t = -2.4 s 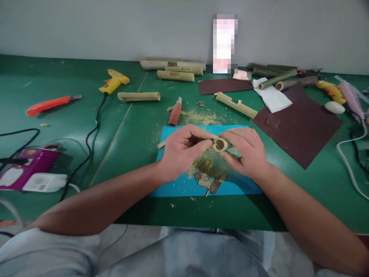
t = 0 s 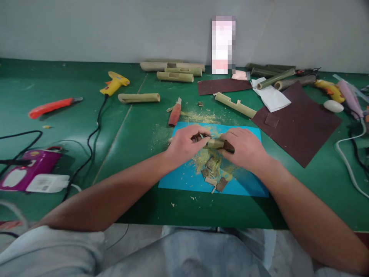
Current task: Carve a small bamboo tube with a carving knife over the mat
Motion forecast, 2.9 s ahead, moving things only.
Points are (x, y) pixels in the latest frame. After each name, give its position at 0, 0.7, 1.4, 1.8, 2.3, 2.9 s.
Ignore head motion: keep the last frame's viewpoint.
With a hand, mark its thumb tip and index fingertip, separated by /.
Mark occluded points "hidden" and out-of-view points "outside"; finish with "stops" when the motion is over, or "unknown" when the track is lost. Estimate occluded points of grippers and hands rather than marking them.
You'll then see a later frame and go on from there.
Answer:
right hand: (222, 147)/(222, 143) (225, 146)/(223, 143) (224, 153)/(227, 149) (219, 150)/(222, 150) stops

